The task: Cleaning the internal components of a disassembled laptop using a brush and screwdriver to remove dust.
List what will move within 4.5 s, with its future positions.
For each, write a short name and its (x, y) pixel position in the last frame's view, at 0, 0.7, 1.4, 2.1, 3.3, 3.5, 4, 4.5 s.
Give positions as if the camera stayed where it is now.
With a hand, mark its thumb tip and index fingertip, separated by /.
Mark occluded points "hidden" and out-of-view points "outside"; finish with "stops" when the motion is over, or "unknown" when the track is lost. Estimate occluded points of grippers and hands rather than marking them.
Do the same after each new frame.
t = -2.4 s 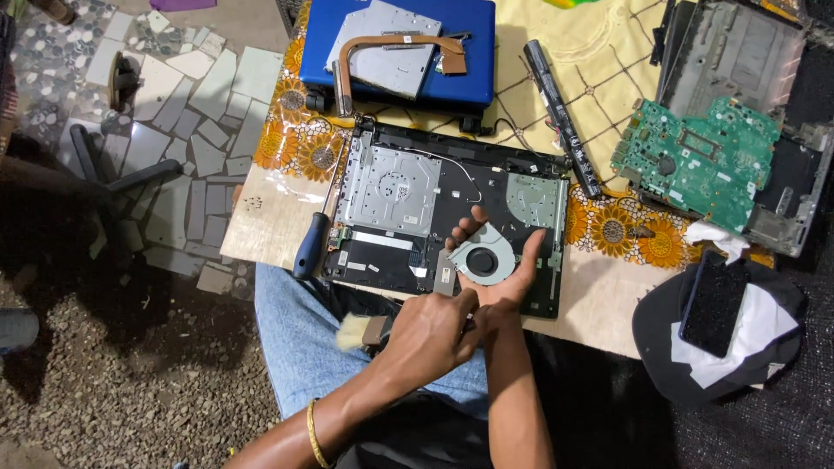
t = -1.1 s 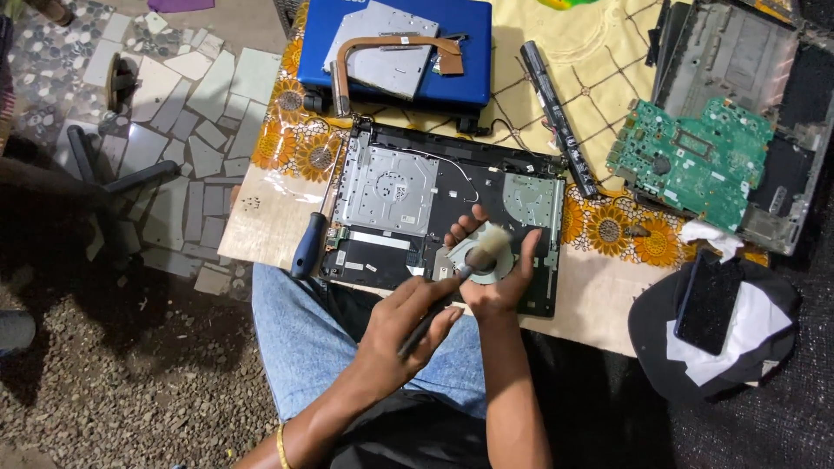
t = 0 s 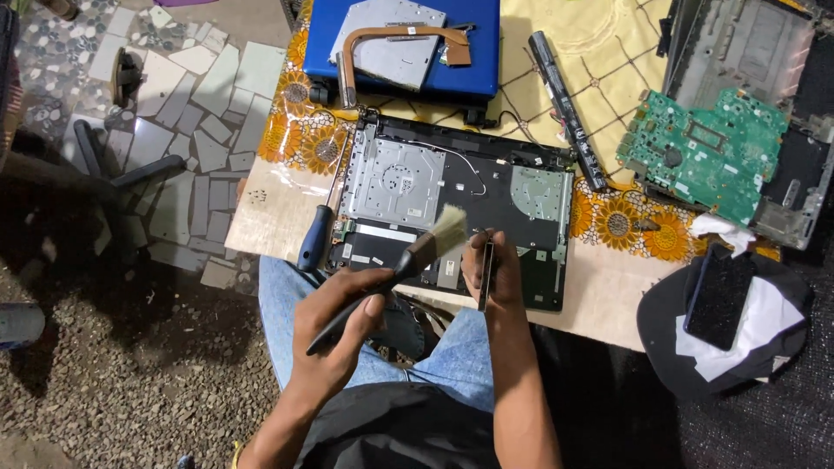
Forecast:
paintbrush with black handle: (397, 271) (430, 336) (397, 230) stops
blue-handled screwdriver: (325, 206) (325, 206) (319, 208) (346, 292) (412, 301) (403, 323) (400, 322) (395, 317)
silver laptop cooling fan: (486, 271) (498, 258) stops
left hand: (380, 301)/(391, 274) (409, 341)/(422, 352) (333, 242)/(315, 221) (319, 329)/(328, 298) (391, 331)/(399, 297) (378, 358)/(383, 341) (373, 352)/(385, 328) (369, 349)/(379, 325)
right hand: (504, 236)/(476, 243) (519, 222)/(494, 231) (520, 219)/(490, 232) (521, 227)/(499, 238) (512, 231)/(489, 239) (515, 229)/(497, 234) stops

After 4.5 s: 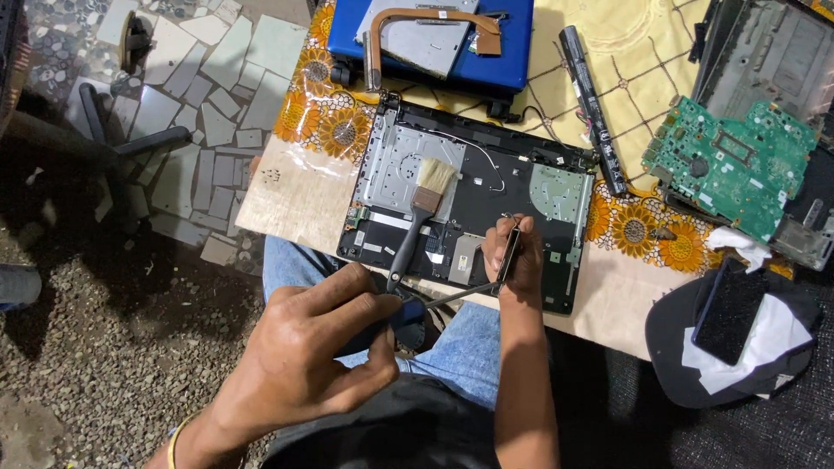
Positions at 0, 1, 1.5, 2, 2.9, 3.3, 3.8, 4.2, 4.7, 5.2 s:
blue-handled screwdriver: (417, 307) (404, 336) (389, 288) (407, 282) (375, 310) (376, 301) (391, 270) (420, 271) (408, 262) (417, 269)
silver laptop cooling fan: (506, 258) (503, 258) (497, 259) (496, 260) (493, 261) (503, 252) (485, 228) (474, 233) stops
left hand: (385, 338)/(397, 314) (360, 357)/(378, 336) (348, 318)/(364, 292) (377, 310)/(387, 287) (332, 327)/(344, 314) (329, 317)/(345, 301) (339, 286)/(353, 267) (401, 292)/(400, 271) (390, 283)/(384, 275) (398, 285)/(395, 278)
right hand: (533, 225)/(510, 231) (527, 227)/(515, 229) (521, 225)/(507, 228) (519, 227)/(510, 231) (511, 227)/(508, 235) (533, 221)/(505, 227) (544, 222)/(523, 175) (525, 218)/(488, 189) stops

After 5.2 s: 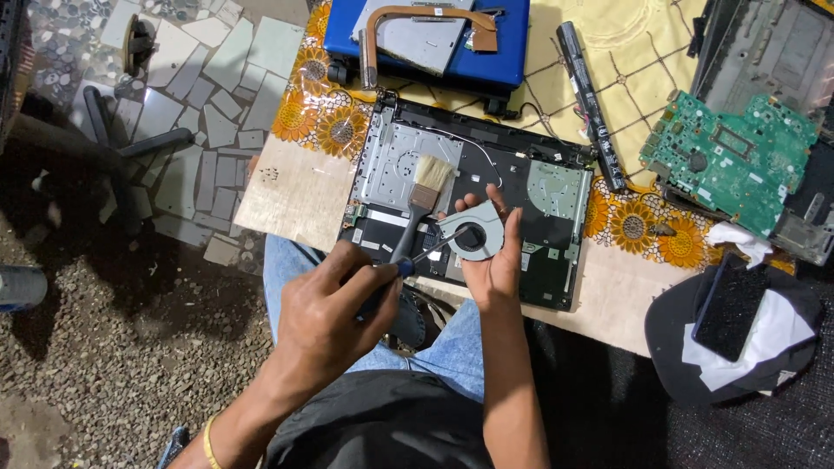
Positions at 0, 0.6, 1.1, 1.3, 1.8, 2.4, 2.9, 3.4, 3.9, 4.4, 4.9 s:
blue-handled screwdriver: (409, 264) (409, 266) (417, 275) (403, 267) (386, 260) (401, 270) (307, 306) (385, 275) (402, 264) (415, 260) (395, 308)
silver laptop cooling fan: (472, 232) (473, 232) (472, 234) (473, 234) (481, 247) (477, 258) (471, 263) (479, 264) (466, 263) (459, 251) (461, 260)
left hand: (392, 281)/(389, 275) (392, 284)/(389, 279) (402, 293)/(400, 282) (391, 288)/(387, 282) (360, 278)/(361, 265) (375, 281)/(371, 280) (247, 308)/(236, 299) (349, 278)/(339, 278) (377, 264)/(366, 270) (395, 268)/(393, 279) (373, 310)/(363, 321)
right hand: (520, 214)/(490, 189) (521, 214)/(491, 190) (520, 214)/(490, 191) (522, 215)/(492, 191) (512, 218)/(488, 218) (504, 227)/(484, 232) (490, 231)/(476, 237) (502, 234)/(483, 236) (490, 221)/(468, 233) (462, 237)/(448, 217) (485, 202)/(467, 234)

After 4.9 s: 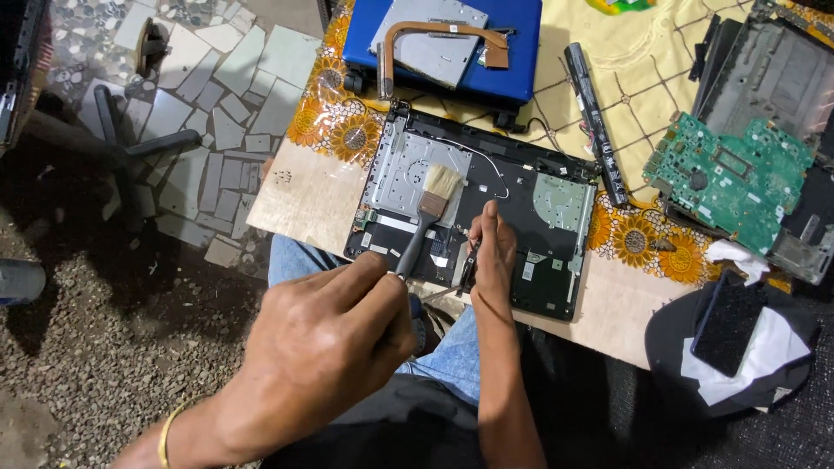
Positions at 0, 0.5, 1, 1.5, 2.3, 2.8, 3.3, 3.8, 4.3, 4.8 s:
blue-handled screwdriver: (414, 305) (426, 292) (415, 302) (439, 289) (443, 273) (375, 298) (341, 222) (410, 307) (419, 319) (419, 313)
silver laptop cooling fan: (468, 264) (471, 265) (470, 259) (472, 259) (473, 258) (476, 258) (514, 275) (492, 300) (524, 267) (530, 264)
left hand: (392, 306)/(384, 315) (411, 299)/(398, 308) (390, 312)/(384, 317) (427, 300)/(411, 309) (430, 281)/(422, 287) (335, 283)/(323, 321) (308, 223)/(323, 227) (383, 332)/(397, 301) (393, 350)/(408, 317) (397, 343)/(408, 313)
right hand: (494, 209)/(474, 240) (506, 203)/(488, 231) (505, 199)/(489, 232) (510, 198)/(494, 228) (514, 197)/(495, 226) (526, 200)/(505, 223) (593, 240)/(527, 217) (554, 271)/(490, 243) (577, 248)/(529, 209) (586, 248)/(540, 208)

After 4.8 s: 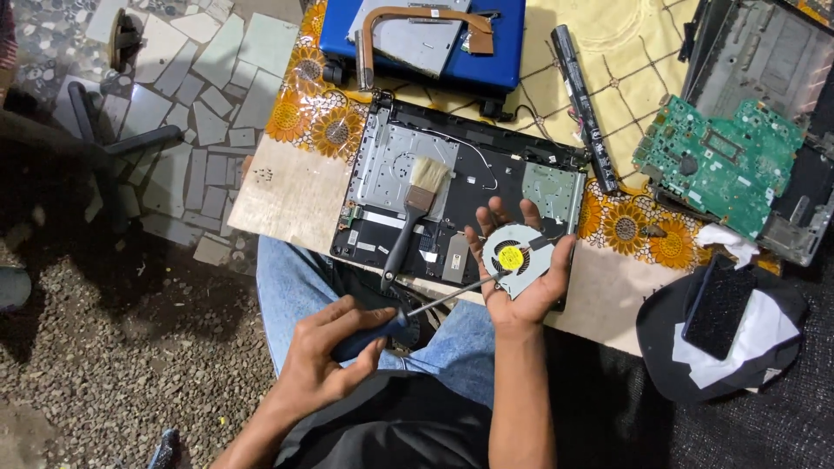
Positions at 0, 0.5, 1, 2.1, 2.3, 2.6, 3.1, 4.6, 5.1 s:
paintbrush with black handle: (412, 218) (412, 218) (412, 218) (412, 218) (412, 218) (412, 218) (412, 218) (414, 221) (456, 286)
blue-handled screwdriver: (404, 315) (404, 318) (397, 308) (333, 203) stops
left hand: (382, 347)/(393, 315) (383, 348)/(394, 316) (379, 337)/(386, 306) (413, 249)/(401, 240) (445, 246)/(437, 240) (470, 234)/(472, 234) (454, 373)/(435, 377) (413, 265)/(391, 250) (431, 321)/(453, 286)
right hand: (572, 241)/(525, 201) (578, 240)/(540, 198) (580, 245)/(538, 201) (568, 233)/(531, 196) (564, 228)/(523, 195) (564, 230)/(521, 199) (559, 231)/(519, 199) (561, 231)/(525, 200) (553, 237)/(513, 198)

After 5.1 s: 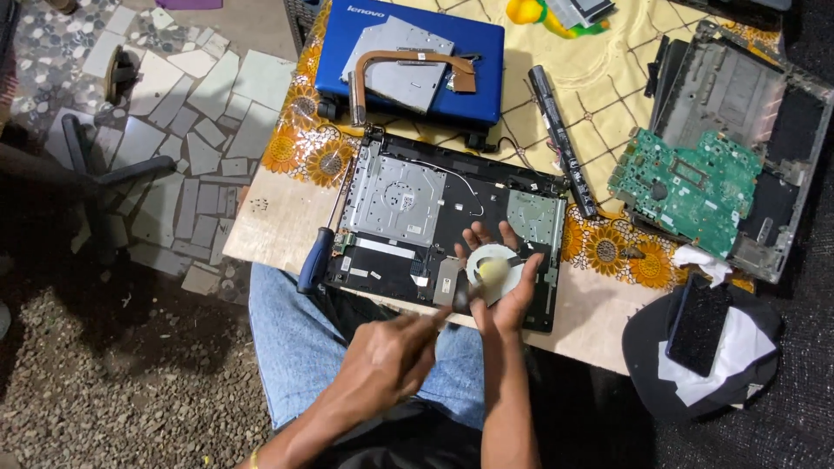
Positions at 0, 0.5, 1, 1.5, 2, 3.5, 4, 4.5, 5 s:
paintbrush with black handle: (450, 307) (450, 297) (446, 321) (439, 319) (436, 310) (320, 247) (340, 228) (396, 194) (423, 187)
left hand: (427, 342)/(449, 308) (423, 328)/(447, 289) (413, 354)/(444, 320) (412, 348)/(439, 319) (395, 335)/(423, 313) (313, 241)/(314, 243) (342, 247)/(338, 229) (414, 211)/(417, 191) (440, 196)/(443, 184)
right hand: (542, 259)/(502, 222) (561, 277)/(497, 229) (557, 271)/(491, 230) (562, 267)/(499, 227) stops

